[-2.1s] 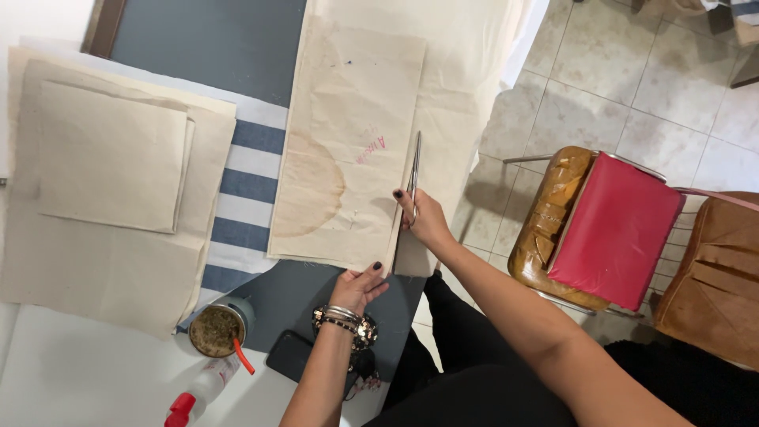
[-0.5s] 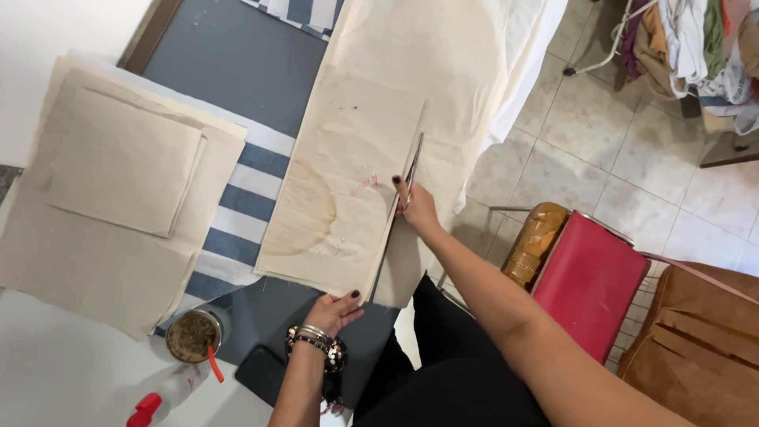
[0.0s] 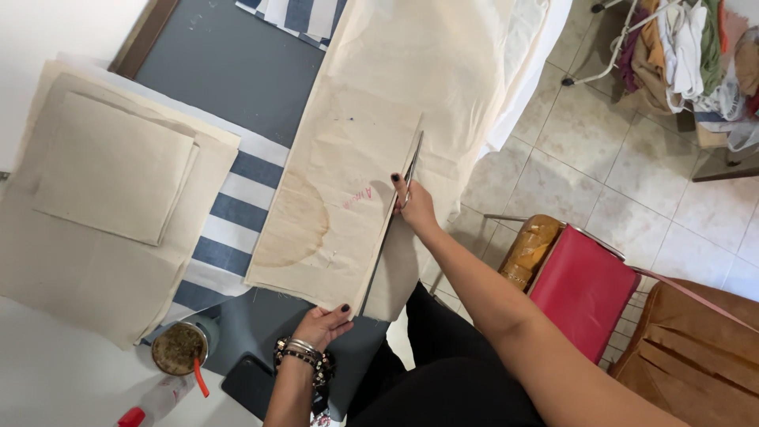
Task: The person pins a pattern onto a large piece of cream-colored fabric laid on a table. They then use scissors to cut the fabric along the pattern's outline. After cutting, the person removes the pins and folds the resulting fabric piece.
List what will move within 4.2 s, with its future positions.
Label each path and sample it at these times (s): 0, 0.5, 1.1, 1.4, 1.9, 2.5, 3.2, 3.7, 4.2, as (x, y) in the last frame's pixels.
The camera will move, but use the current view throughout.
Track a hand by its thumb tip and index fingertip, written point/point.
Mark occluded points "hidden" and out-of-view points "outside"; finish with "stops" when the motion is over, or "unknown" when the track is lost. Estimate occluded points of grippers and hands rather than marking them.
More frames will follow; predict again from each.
metal scissors: (412, 170) (416, 152) (421, 138) (421, 133) (450, 123) (458, 107) (458, 104) (460, 105) (440, 97)
left hand: (346, 308)/(338, 312) (345, 309)/(336, 314) (346, 312)/(335, 314) (344, 311)/(332, 314) (348, 310)/(347, 313) (354, 304)/(356, 310) stops
right hand: (395, 173)/(399, 198) (400, 155)/(403, 182) (405, 140)/(407, 170) (406, 136)/(411, 166) (445, 135)/(460, 151) (473, 122)/(478, 128) (473, 118)/(482, 124) (473, 122)/(487, 119) (453, 113)/(465, 120)

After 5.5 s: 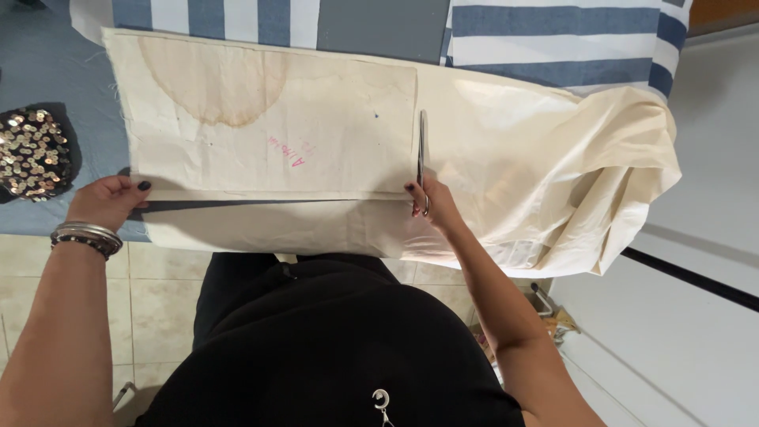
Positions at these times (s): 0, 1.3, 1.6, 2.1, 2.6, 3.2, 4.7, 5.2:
metal scissors: (421, 163) (425, 100) (427, 102) (433, 130) (426, 125) (459, 219) (341, 240) (342, 229)
stained pattern piece with pink writing: (270, 121) (270, 125) (273, 125) (287, 119) (286, 117) (281, 62) (293, 86) (299, 79)
cut cream fabric rectangle: hidden (270, 128) (274, 128) (288, 122) (287, 120) (281, 66) (292, 88) (298, 81)
left hand: (150, 187)/(145, 189) (149, 189)/(145, 191) (151, 188)/(147, 188) (160, 186)/(152, 153) (189, 166)/(167, 130) (205, 31)/outside (327, 197)/(333, 186) (330, 187)/(322, 194)
right hand: (405, 181)/(411, 198) (412, 118)/(417, 139) (413, 125)/(417, 137) (399, 137)/(412, 138) (400, 136)/(413, 142) (429, 240)/(434, 240) (344, 263)/(316, 264) (368, 256)/(322, 255)

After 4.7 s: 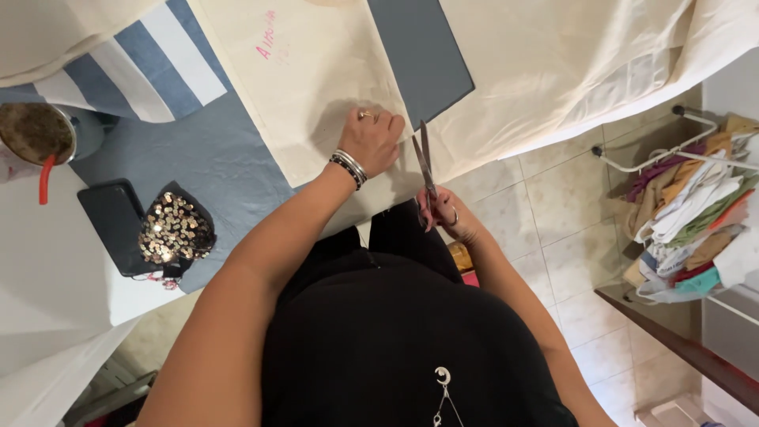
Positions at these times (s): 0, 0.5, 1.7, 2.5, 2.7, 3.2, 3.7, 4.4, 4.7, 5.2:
metal scissors: (427, 174) (423, 163) (418, 152) (413, 145) (415, 137) (418, 122) (415, 111) (432, 80) (436, 71) (442, 42)
stained pattern piece with pink writing: (306, 59) (306, 48) (310, 46) (320, 44) (327, 48) (336, 47) (347, 57) (347, 69) stops
cut cream fabric rectangle: (306, 62) (306, 50) (310, 48) (319, 47) (326, 51) (336, 49) (346, 60) (346, 71) stops
left hand: (393, 143)/(392, 129) (390, 132)/(386, 142) (398, 144)/(385, 155) (401, 168)/(388, 178) (401, 172)/(388, 183) (406, 190)/(388, 196) (405, 201)/(386, 205) (395, 212)/(380, 214) (394, 210)/(382, 215) (394, 221)/(377, 220)
right hand: (440, 193)/(416, 208) (460, 175)/(417, 197) (448, 166)/(410, 187) (424, 156)/(404, 177) (425, 149)/(402, 171) (425, 133)/(403, 160) (416, 124)/(394, 149) (431, 96)/(408, 121) (429, 86)/(411, 108) (443, 55)/(421, 86)

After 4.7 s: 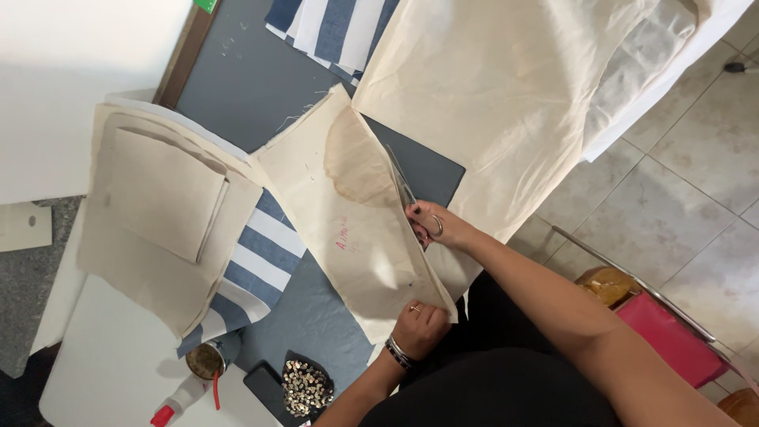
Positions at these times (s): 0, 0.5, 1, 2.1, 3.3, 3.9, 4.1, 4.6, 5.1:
metal scissors: (407, 193) (394, 178) (381, 157) (413, 88) (462, 49) stops
stained pattern piece with pink writing: (353, 217) (352, 219) (354, 226) (367, 218) (309, 212) (342, 207) (336, 209) (327, 220) (336, 217)
cut cream fabric rectangle: (353, 219) (352, 221) (354, 229) (367, 221) (307, 217) (340, 212) (333, 214) (323, 225) (332, 221)
left hand: (445, 314)/(438, 322) (449, 326)/(438, 327) (446, 324)/(438, 331) (451, 322)/(440, 330) (333, 266)/(324, 259) (272, 200)/(267, 195) (271, 203)/(262, 198) (263, 205)/(258, 204) (257, 198)/(267, 209)
right hand: (409, 206)/(412, 223) (400, 185)/(405, 208) (390, 180)/(391, 198) (401, 120)/(416, 121) (307, 162)/(287, 145) (276, 208)/(275, 197) (269, 210)/(277, 202) (257, 213)/(267, 207) (280, 219)/(287, 214)

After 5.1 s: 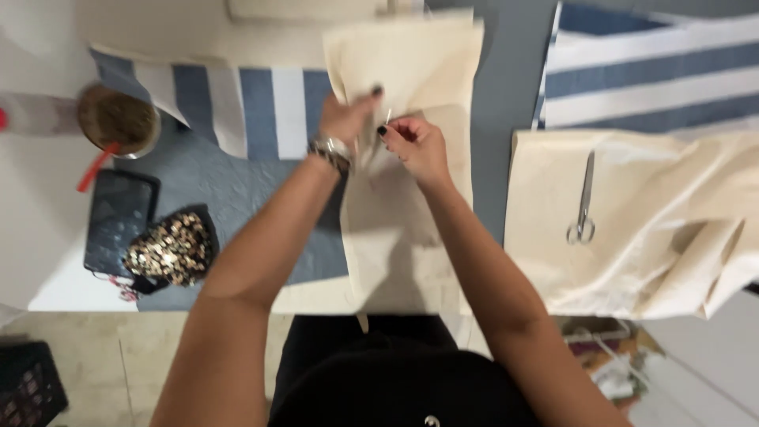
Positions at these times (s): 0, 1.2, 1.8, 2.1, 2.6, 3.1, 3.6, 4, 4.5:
stained pattern piece with pink writing: (403, 178) (408, 130) (408, 130) (408, 130) (408, 130) (408, 130) (399, 124) (410, 135) (430, 185)
cut cream fabric rectangle: (403, 180) (401, 134) stops
left hand: (387, 85)/(354, 87) (422, 218)/(418, 223) (347, 271)/(348, 263) (269, 286)/(273, 275) (121, 260)/(122, 260) (157, 238)/(159, 236) (239, 228)/(240, 225) (372, 158)/(350, 130) (373, 163)/(325, 101)
right hand: (386, 129)/(392, 132) (457, 202)/(458, 198) (358, 270)/(361, 263) (280, 285)/(287, 276) (259, 289)/(265, 264) (350, 261)/(357, 247) (441, 192)/(481, 171) (447, 145)/(472, 138) (498, 170)/(536, 126)

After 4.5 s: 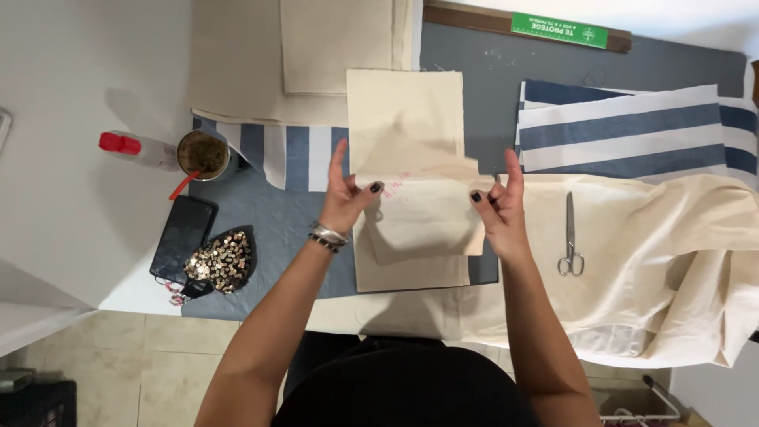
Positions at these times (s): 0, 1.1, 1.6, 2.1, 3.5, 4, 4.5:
stained pattern piece with pink writing: (427, 208) (371, 62) (336, 63) (289, 65) (439, 282) stops
small square cream cloth: (338, 45) (338, 45) (349, 56) (279, 116) hidden hidden hidden
large beige pattern sheet: (261, 65) (261, 65) (261, 65) (300, 49) (548, 149) (461, 180) (450, 196)
left hand: (382, 187)/(350, 145) (341, 74)/(339, 71) (309, 36)/(280, 30) (241, 74)/(243, 55) (409, 127)/(383, 28) (373, 133)/(376, 125) (356, 179)/(358, 178)
right hand: (481, 196)/(507, 162) (411, 90)/(412, 73) (366, 156)/(376, 123) (385, 54)/(411, 37) outside/(758, 106) (653, 271)/(581, 210) (565, 253)/(594, 218)

